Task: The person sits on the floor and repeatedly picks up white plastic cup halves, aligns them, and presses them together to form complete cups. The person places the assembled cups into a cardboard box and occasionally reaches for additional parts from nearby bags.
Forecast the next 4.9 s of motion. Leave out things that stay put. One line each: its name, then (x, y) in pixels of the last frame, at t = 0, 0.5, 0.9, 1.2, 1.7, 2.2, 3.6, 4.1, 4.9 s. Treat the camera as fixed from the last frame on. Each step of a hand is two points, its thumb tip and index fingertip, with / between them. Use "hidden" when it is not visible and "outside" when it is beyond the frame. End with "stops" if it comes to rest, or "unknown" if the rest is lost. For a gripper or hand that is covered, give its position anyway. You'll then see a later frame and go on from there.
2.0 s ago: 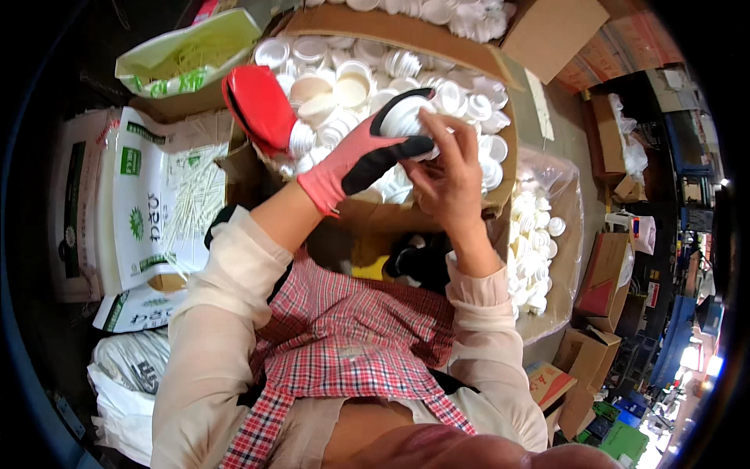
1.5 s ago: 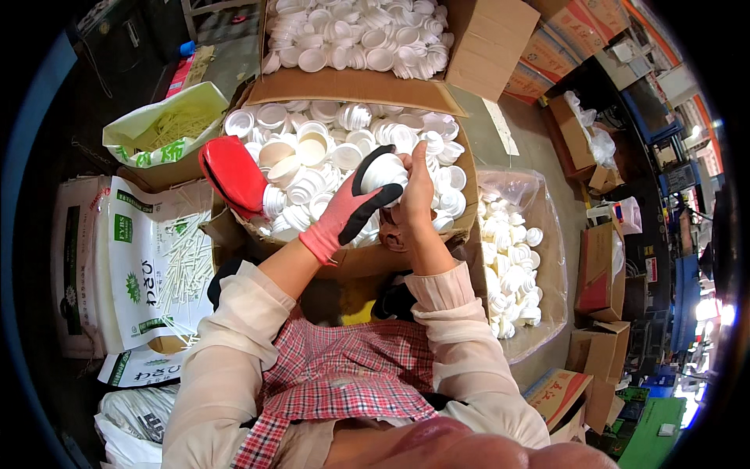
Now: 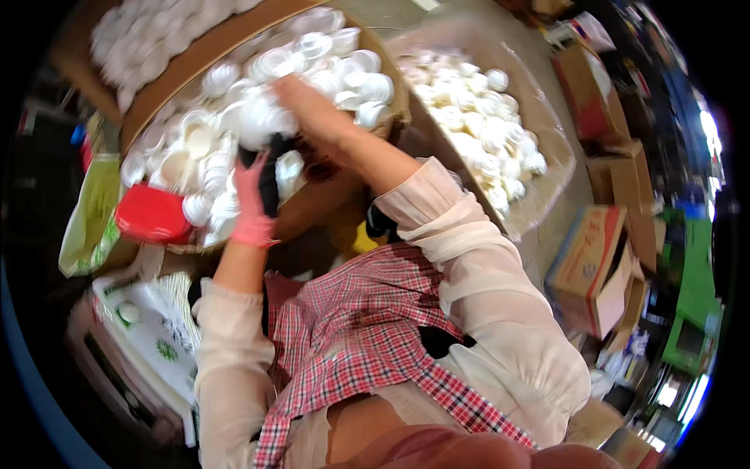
white ribbed plastic cup top: (260, 118) (466, 118) hidden hidden hidden hidden hidden hidden hidden
cream plastic cup base: (199, 141) (199, 141) (199, 141) (199, 141) (186, 157) (205, 143) (234, 139) (261, 136) hidden
white ribbed plastic cup top: hidden hidden hidden hidden hidden (220, 117) (207, 149) (251, 136) (476, 129)
left hand: (273, 151)/(256, 132) (177, 156)/(173, 135) (121, 176)/(120, 165) (138, 167)/(139, 161) (154, 182)/(166, 159) (201, 169)/(175, 137) (219, 153)/(204, 114) (254, 152)/(242, 125) (116, 186)/(119, 161)
right hand: (280, 86)/(273, 98) (458, 117)/(479, 112) (285, 101)/(284, 91) (211, 119)/(216, 102) (260, 158)/(268, 144) (237, 129)/(237, 90) (240, 170)/(202, 132) (246, 97)/(245, 115) (466, 128)/(474, 117)

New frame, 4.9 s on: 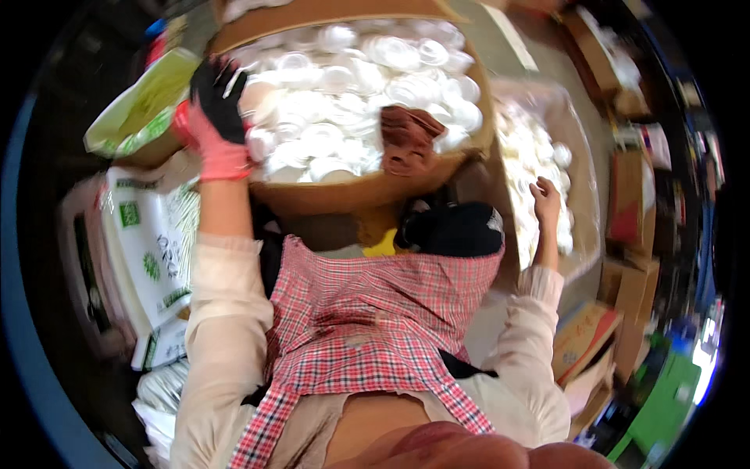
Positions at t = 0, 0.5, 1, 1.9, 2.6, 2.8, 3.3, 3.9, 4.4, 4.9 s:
cream plastic cup base: hidden hidden (221, 87) (273, 88) (310, 89) (325, 87) (309, 103) (319, 101) (361, 113) (553, 213)
white ribbed plastic cup top: hidden hidden hidden (363, 79) (355, 95) (360, 85) (318, 97) (314, 96) (363, 108) (555, 212)
left hand: (204, 79)/(217, 59) (258, 97)/(245, 78) (178, 87)/(219, 62) (213, 75)/(280, 47) (323, 109)/(304, 65) (338, 112)/(293, 73) (329, 113)/(312, 66) (329, 113)/(328, 66) (365, 128)/(359, 91) (319, 95)/(336, 72)
right hand: (528, 187)/(537, 181) (284, 127)/(278, 105) (352, 55)/(356, 48) (396, 74)/(381, 42) (357, 113)/(366, 71) (353, 113)/(355, 66) (348, 128)/(311, 95) (350, 126)/(319, 82) (392, 54)/(364, 84) (549, 206)/(559, 204)

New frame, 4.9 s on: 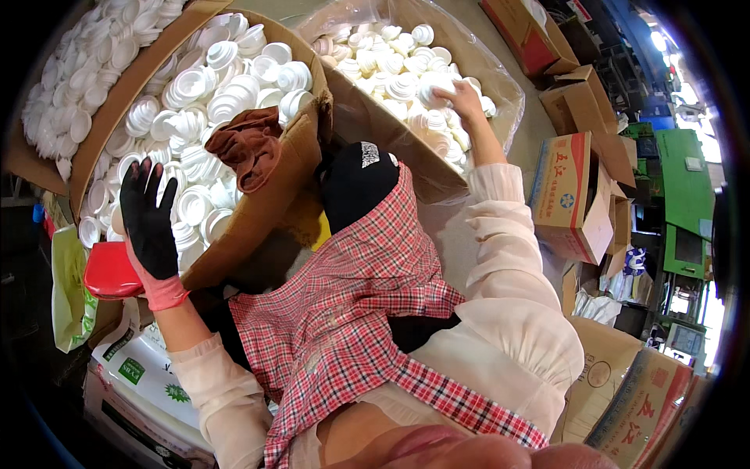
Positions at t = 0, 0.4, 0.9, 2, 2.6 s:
cream plastic cup base: (126, 218) (126, 218) (126, 218) (111, 196) (148, 168)
white ribbed plastic cup top: hidden hidden hidden (104, 190) (125, 180)
left hand: (132, 203)/(136, 166) (110, 226)/(113, 195) (70, 280)/(67, 262) (74, 275)/(76, 234) (86, 233)/(104, 177)
right hand: (424, 89)/(436, 80) (424, 123)/(435, 123) (152, 187)/(136, 180) (97, 183)/(104, 173) (150, 204)/(112, 155)

